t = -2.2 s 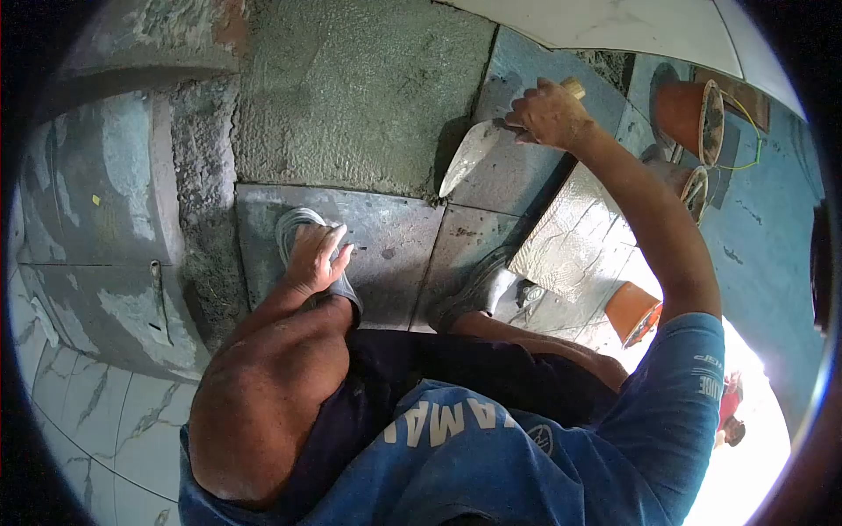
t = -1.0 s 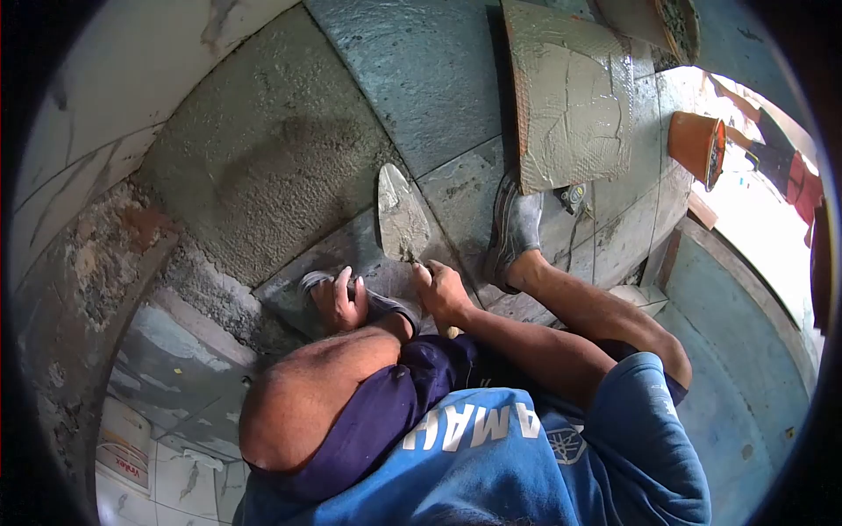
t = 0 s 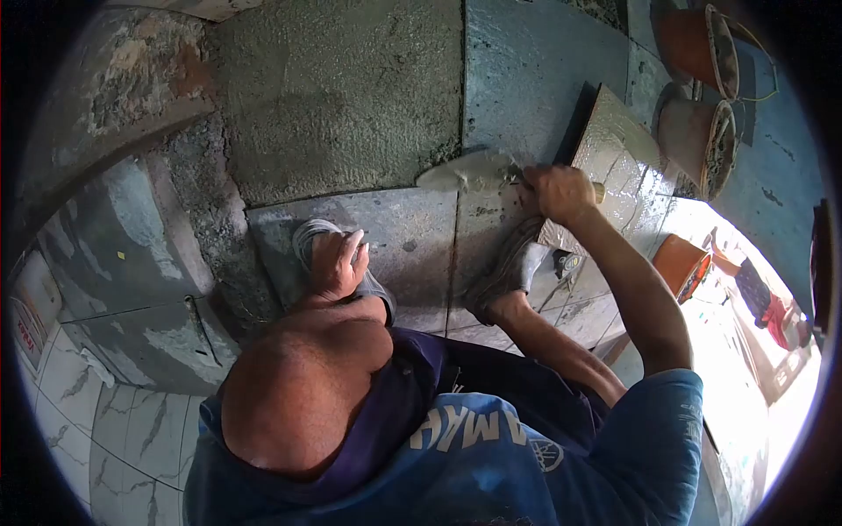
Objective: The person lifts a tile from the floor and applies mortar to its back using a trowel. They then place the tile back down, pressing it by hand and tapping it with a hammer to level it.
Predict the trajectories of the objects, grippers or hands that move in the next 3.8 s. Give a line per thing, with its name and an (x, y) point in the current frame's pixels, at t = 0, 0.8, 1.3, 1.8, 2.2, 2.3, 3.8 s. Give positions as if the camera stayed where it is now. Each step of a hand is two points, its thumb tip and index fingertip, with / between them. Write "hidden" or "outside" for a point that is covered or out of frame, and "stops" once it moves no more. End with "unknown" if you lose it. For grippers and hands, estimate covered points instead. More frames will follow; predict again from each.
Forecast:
metal trowel with wooden handle: (507, 174) (556, 173) (724, 250) (728, 183) (727, 197) stops
dark gray square tile with mortar-coated back: (621, 171) (621, 171) (621, 171) (621, 171) (621, 171) (621, 171) (631, 225)
left hand: (365, 248)/(361, 232) (364, 251)/(359, 235) (350, 249)/(343, 228) (290, 204)/(292, 173) (528, 155)/(523, 140) (541, 150)/(531, 138) (639, 126)/(622, 106)
right hand: (534, 190)/(536, 180) (572, 195)/(581, 189) (703, 283)/(705, 267) (729, 210)/(726, 202) (678, 243)/(670, 240) (661, 237)/(652, 235) (690, 242)/(689, 225)

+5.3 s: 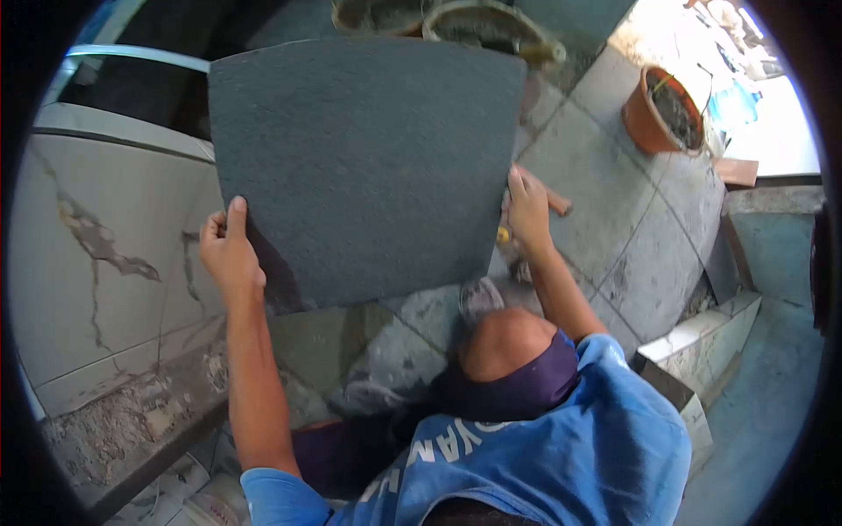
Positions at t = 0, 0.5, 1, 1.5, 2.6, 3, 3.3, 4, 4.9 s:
dark gray square tile with mortar-coated back: (366, 171) (395, 228) (398, 249) (369, 300) (322, 312) stops
left hand: (238, 197)/(233, 212) (289, 235)/(288, 247) (301, 270)/(303, 280) (297, 344)/(299, 358) (283, 360)/(289, 368) stops
right hand: (514, 169)/(503, 186) (487, 169)/(494, 182) (468, 183)/(484, 193) (420, 245)/(441, 251) (335, 269)/(350, 271) stops

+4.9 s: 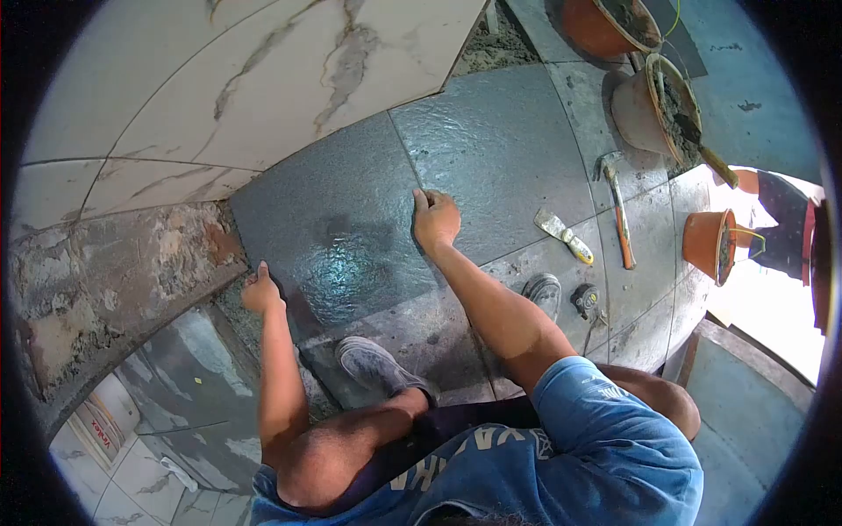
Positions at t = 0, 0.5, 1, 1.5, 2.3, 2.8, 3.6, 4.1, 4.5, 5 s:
claw hammer with orange handle: (620, 208) (620, 208) (620, 208) (620, 208) (620, 208) (619, 208) (641, 185) (439, 225) (428, 223) (428, 253)
left hand: (260, 261)/(258, 274) (265, 261)/(257, 276) (265, 259)/(255, 276) (340, 299)/(310, 268) (372, 266)/(364, 214) (422, 220)/(408, 157) (400, 281)/(380, 217) (408, 297)/(388, 233) stops
right hand: (417, 192)/(423, 197) (414, 197)/(422, 195) (414, 200)/(423, 199) (389, 287)/(383, 256) (463, 175)/(476, 152) (613, 187)/(625, 182) (699, 178)/(670, 205) (412, 216)/(417, 224) (407, 223)/(421, 232) (417, 261)/(428, 261)

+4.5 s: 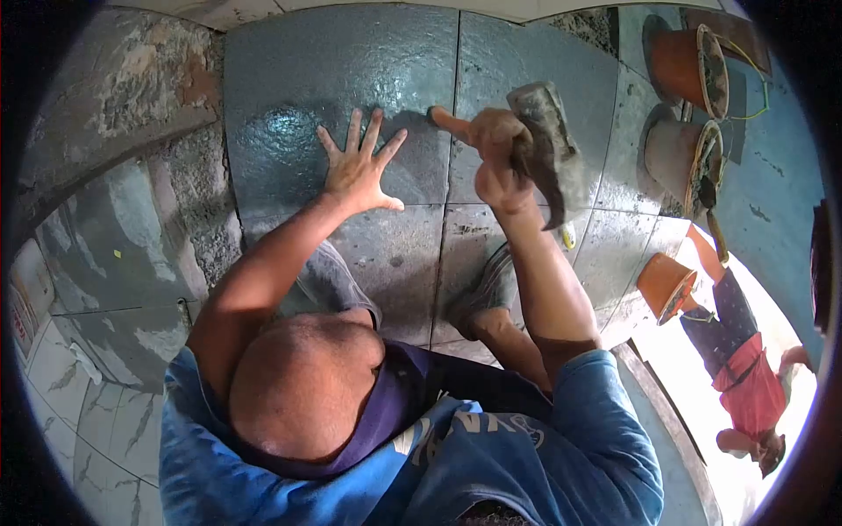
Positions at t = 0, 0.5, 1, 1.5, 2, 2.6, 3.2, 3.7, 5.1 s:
claw hammer with orange handle: (500, 142) (492, 175) (529, 179) (510, 175) (475, 189) (316, 246) (314, 259) (433, 282) (387, 241)
left hand: (394, 209)/(405, 132) (394, 209)/(404, 133) (396, 209)/(402, 134) (396, 208)/(403, 131) (363, 246)/(326, 198) (327, 241)/(280, 211) (329, 242)/(281, 212) (283, 214)/(258, 191) unknown
right hand: (482, 131)/(484, 147) (494, 180)/(482, 182) (546, 187)/(527, 186) (493, 161)/(467, 148) (485, 188)/(475, 199) (296, 302)/(305, 281) (297, 311)/(298, 289) (412, 344)/(428, 318) (367, 302)/(391, 278)

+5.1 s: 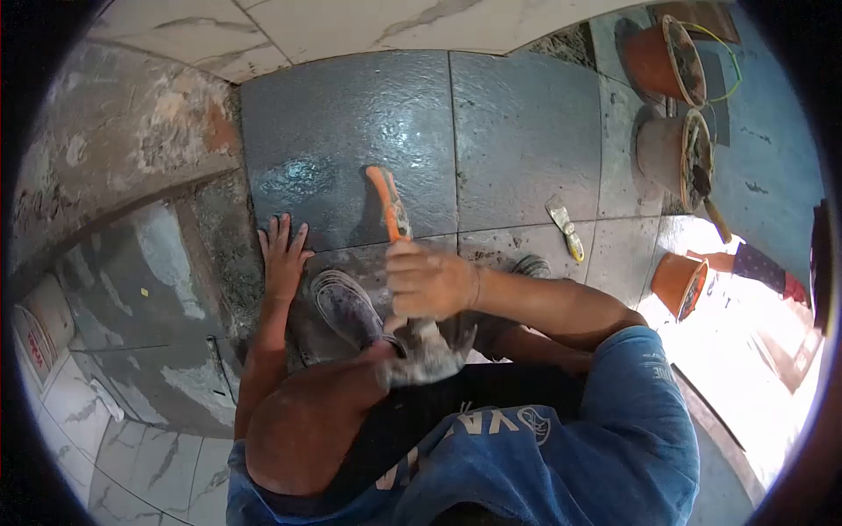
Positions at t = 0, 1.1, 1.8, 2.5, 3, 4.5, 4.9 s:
claw hammer with orange handle: (408, 267) (340, 170) (369, 115) (378, 97) (397, 256) (477, 35) (372, 43)
right hand: (395, 321)/(415, 296) (303, 205)/(308, 193) (342, 113)/(348, 104) (335, 91)/(349, 92) (371, 296)/(376, 275) outside (308, 0)/outside

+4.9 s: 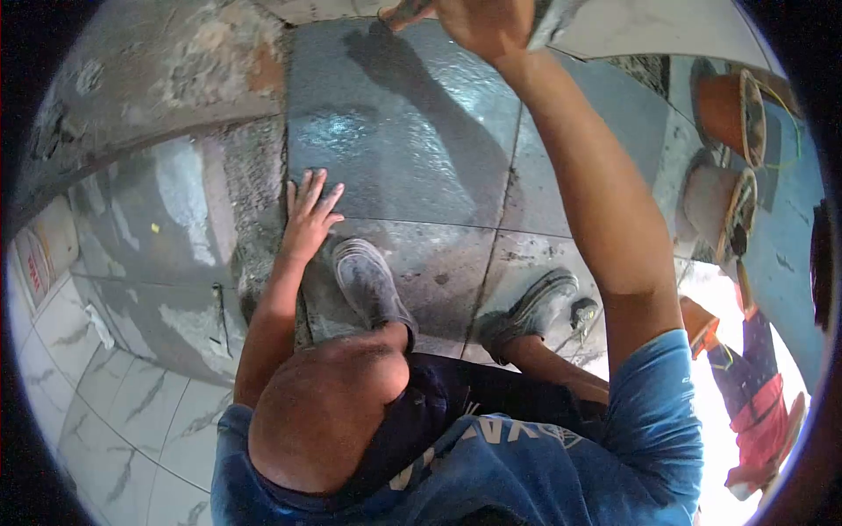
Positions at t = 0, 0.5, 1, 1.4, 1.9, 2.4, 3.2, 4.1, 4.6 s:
claw hammer with orange handle: (474, 11) (344, 15) (343, 34) (343, 46) (473, 53) (561, 71) (453, 94) (456, 154) (322, 186)
left hand: (340, 217)/(342, 185) (342, 219)/(342, 185) (341, 218)/(342, 185) (341, 216)/(341, 183) (339, 219)/(341, 184) (341, 218)/(341, 183) (352, 110)/(356, 39) (332, 206)/(319, 171) (331, 241)/(316, 216)
right hand: outside outside (279, 6)/outside (271, 21)/(278, 8) (415, 46)/(423, 41) (519, 42)/(514, 57) (435, 99)/(435, 80) (403, 149)/(411, 148) (301, 204)/(291, 179)

